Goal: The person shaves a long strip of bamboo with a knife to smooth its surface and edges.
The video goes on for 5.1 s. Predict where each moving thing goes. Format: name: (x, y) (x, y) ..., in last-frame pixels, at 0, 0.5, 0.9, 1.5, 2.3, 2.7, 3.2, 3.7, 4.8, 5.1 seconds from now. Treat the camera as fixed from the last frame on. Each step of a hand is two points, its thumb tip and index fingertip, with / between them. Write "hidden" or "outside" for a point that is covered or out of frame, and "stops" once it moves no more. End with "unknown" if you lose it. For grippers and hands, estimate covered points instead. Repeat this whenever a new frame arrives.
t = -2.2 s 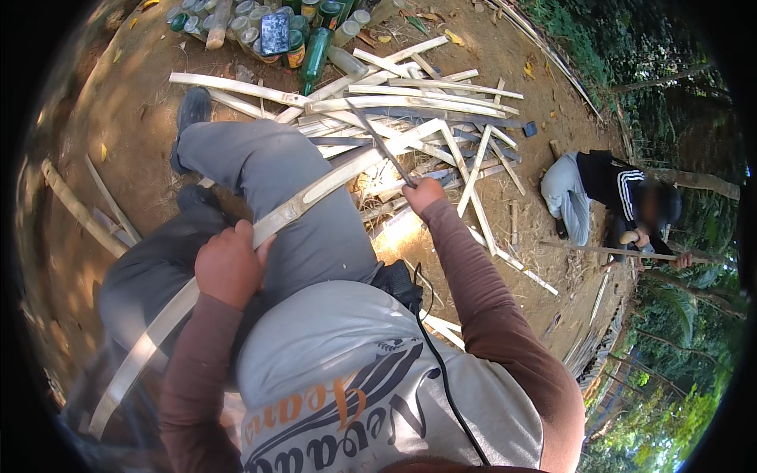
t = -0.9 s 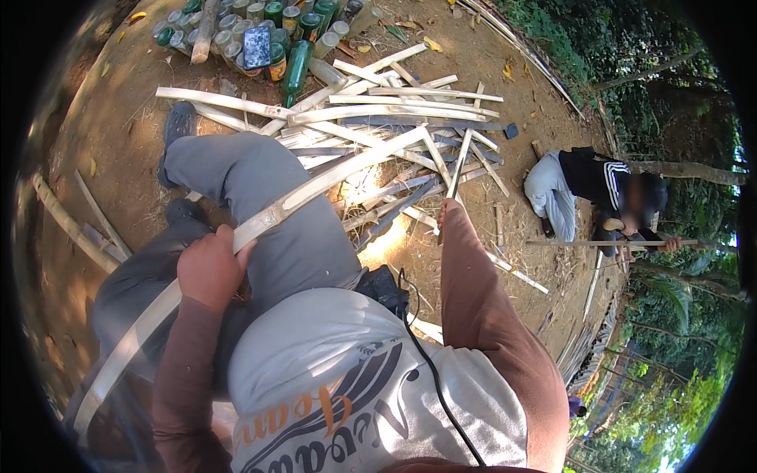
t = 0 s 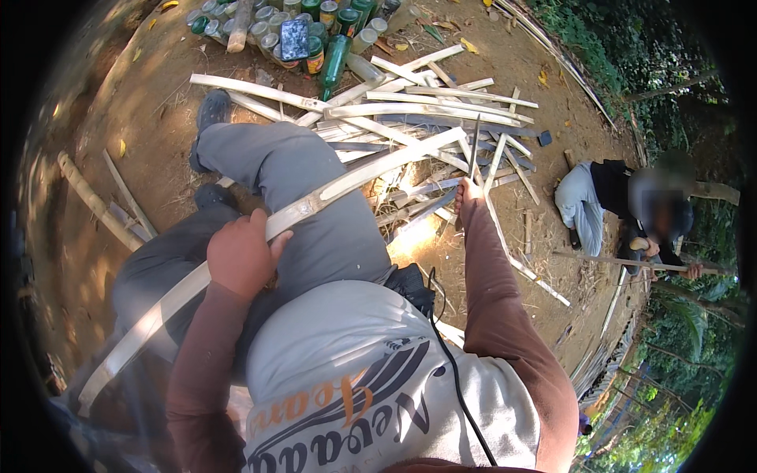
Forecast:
long bamboo strip: (286, 218) (278, 220) (290, 216) (290, 216) (310, 208) (274, 198) (281, 205) (280, 194) (262, 173) outside
long knife with a wooden handle: (474, 154) (405, 156) (382, 163) (412, 143) (490, 141) (471, 138) (392, 156) (477, 156) (485, 139) (487, 66)
left hand: (286, 239)/(259, 229) (268, 247)/(243, 242) (288, 232)/(262, 235) (290, 230)/(263, 234) (312, 219)/(285, 222) (273, 215)/(246, 222) (267, 225)/(245, 233) (256, 217)/(236, 233) (221, 206)/(193, 218) (115, 24)/(88, 76)
right hand: (459, 180)/(462, 190) (414, 205)/(416, 214) (392, 211)/(396, 218) (416, 186)/(419, 193) (482, 171)/(476, 178) (451, 168)/(451, 181) (403, 193)/(405, 195) (454, 176)/(452, 186) (459, 148)/(455, 165) (438, 85)/(437, 111)

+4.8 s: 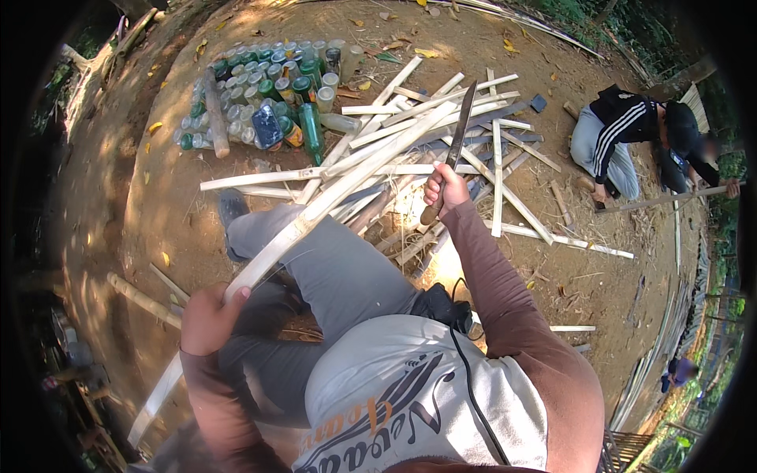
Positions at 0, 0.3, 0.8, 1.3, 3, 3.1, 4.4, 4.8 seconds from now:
long bamboo strip: (270, 255) (118, 148) hidden (262, 242) (338, 255) (340, 255) (352, 248) (351, 251)
long knife with a wooden handle: (457, 142) (402, 85) (415, 110) (465, 124) (357, 234) (356, 234) (366, 213) (362, 224)
left hand: (245, 291)/(230, 304) (113, 216)/(114, 242) unknown
right hand: (437, 162)/(440, 179) (369, 127)/(381, 148) (393, 146)/(403, 165) (432, 156)/(419, 163) (390, 264)/(397, 255) (389, 263)/(395, 253) (388, 242)/(409, 239) (392, 235)/(412, 233)

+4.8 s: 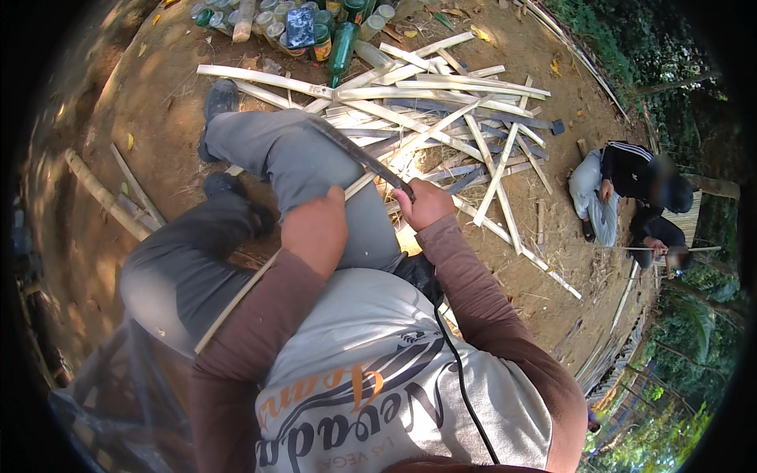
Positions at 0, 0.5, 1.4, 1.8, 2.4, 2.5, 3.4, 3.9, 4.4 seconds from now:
long bamboo strip: (355, 187) (356, 186) (353, 179) (347, 171) (346, 170) (341, 164) (315, 169) (304, 177) (296, 183)
long knife with a wooden handle: (369, 162) (377, 164) (385, 157) (391, 144) (413, 125) (405, 123) (371, 147) (430, 123) (377, 146)
left hand: (333, 210)/(331, 208) (336, 209)/(330, 206) (329, 204)/(320, 201) (318, 198)/(316, 191) (316, 187)/(315, 181) (315, 187)/(314, 181) (287, 196)/(276, 188) (258, 215)/(249, 206) (241, 226)/(234, 218)
right hand: (398, 186)/(416, 191) (408, 182)/(425, 189) (407, 185)/(429, 189) (413, 176)/(433, 180) (427, 155)/(444, 164) (420, 156)/(437, 165) (410, 166)/(430, 168) (440, 148)/(456, 157) (408, 169)/(428, 173)

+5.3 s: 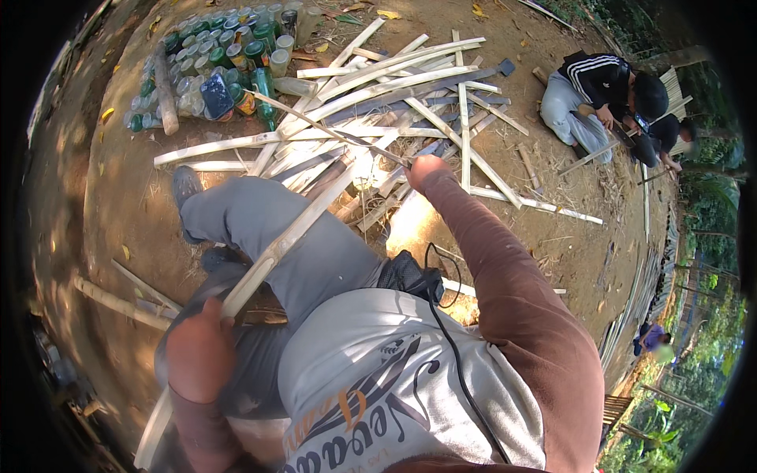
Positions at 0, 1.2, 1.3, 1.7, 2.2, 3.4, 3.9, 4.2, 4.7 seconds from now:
long bamboo strip: (263, 266) (262, 264) (263, 265) (298, 227) (299, 221) (306, 223) (315, 224) (318, 220) (323, 216)
long knife with a wooden handle: (364, 143) (438, 155) (433, 152) (342, 157) (328, 169) (331, 165) (374, 143) (386, 150) (352, 177)
left hand: (228, 324)/(218, 316) (204, 352)/(190, 343) (216, 344)/(200, 337) (266, 273)/(263, 284) (282, 258)/(256, 263) (288, 279)/(265, 290) (298, 268)/(277, 279) (303, 266)/(282, 276) (306, 264)/(285, 273)
right hand: (407, 170)/(418, 170) (442, 181)/(446, 188) (431, 180)/(434, 190) (364, 197)/(377, 202) (357, 199)/(374, 212) (354, 190)/(376, 194) (384, 172)/(400, 181) (398, 175)/(413, 185) (383, 184)/(401, 192)

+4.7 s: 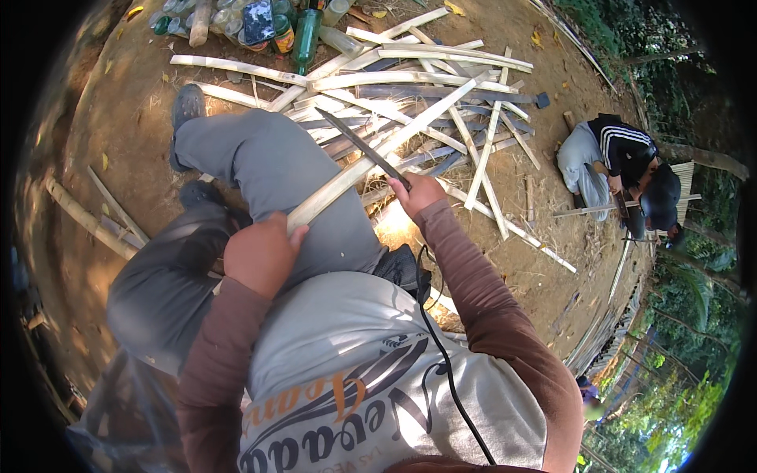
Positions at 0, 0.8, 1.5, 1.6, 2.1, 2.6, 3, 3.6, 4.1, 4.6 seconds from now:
long bamboo strip: (337, 186) (338, 187) (335, 190) (331, 192) (331, 193) (336, 193) (324, 190) (278, 199) (307, 175) (314, 172)
long knife with a wooden handle: (369, 153) (381, 134) (400, 131) (403, 120) (386, 137) (417, 121) (436, 111) (401, 128) (343, 141) (350, 139)
left hand: (304, 231)/(278, 235) (306, 232)/(280, 236) (307, 234)/(282, 238) (306, 234)/(281, 238) (309, 235)/(288, 239) (311, 240)/(291, 245) (294, 233)/(271, 236) (258, 230)/(238, 233) (251, 229)/(229, 234) (247, 230)/(226, 235)
right hand: (400, 171)/(412, 185) (406, 172)/(412, 170) (413, 162)/(421, 163) (414, 160)/(422, 161) (422, 166)/(431, 164) (431, 158)/(439, 156) (446, 146)/(456, 148) (418, 166)/(426, 161) (379, 179)/(388, 180) (381, 176)/(387, 176)

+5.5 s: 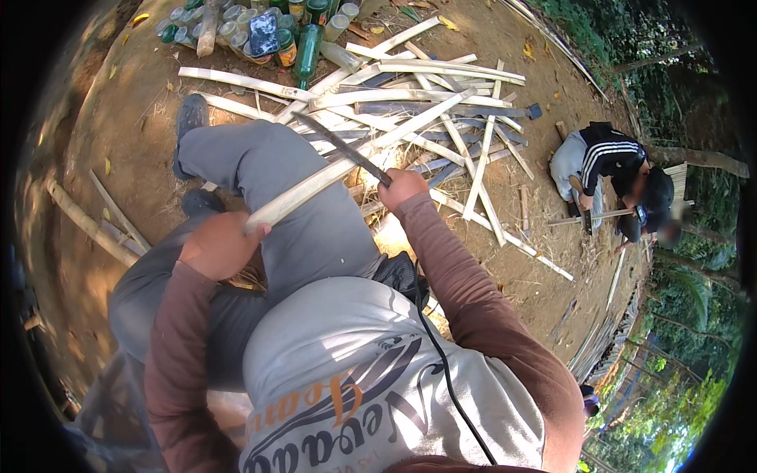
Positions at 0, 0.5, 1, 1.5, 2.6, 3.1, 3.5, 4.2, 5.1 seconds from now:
long bamboo strip: (322, 179) (318, 174) (301, 199) (296, 201) (275, 194) (266, 196) (260, 206) (259, 207) (235, 225)
long knife with a wooden handle: (349, 153) (402, 124) (381, 152) (410, 145) (402, 125) (400, 127) (395, 114) (415, 152) (361, 151)
left hand: (266, 226)/(243, 233) (260, 223)/(239, 235) (199, 281)/(174, 284) (234, 262)/(210, 255) (183, 270)/(165, 260) (181, 274)/(163, 266) (159, 281)/(141, 276) (144, 272)/(117, 249) (182, 278)/(143, 290)
right hand: (385, 179)/(393, 178) (409, 169)/(415, 169) (406, 185)/(413, 185) (422, 182)/(427, 183) (409, 166)/(412, 168) (410, 159)/(414, 163) (400, 154)/(404, 157) (408, 185)/(412, 191) (379, 190)/(385, 191)

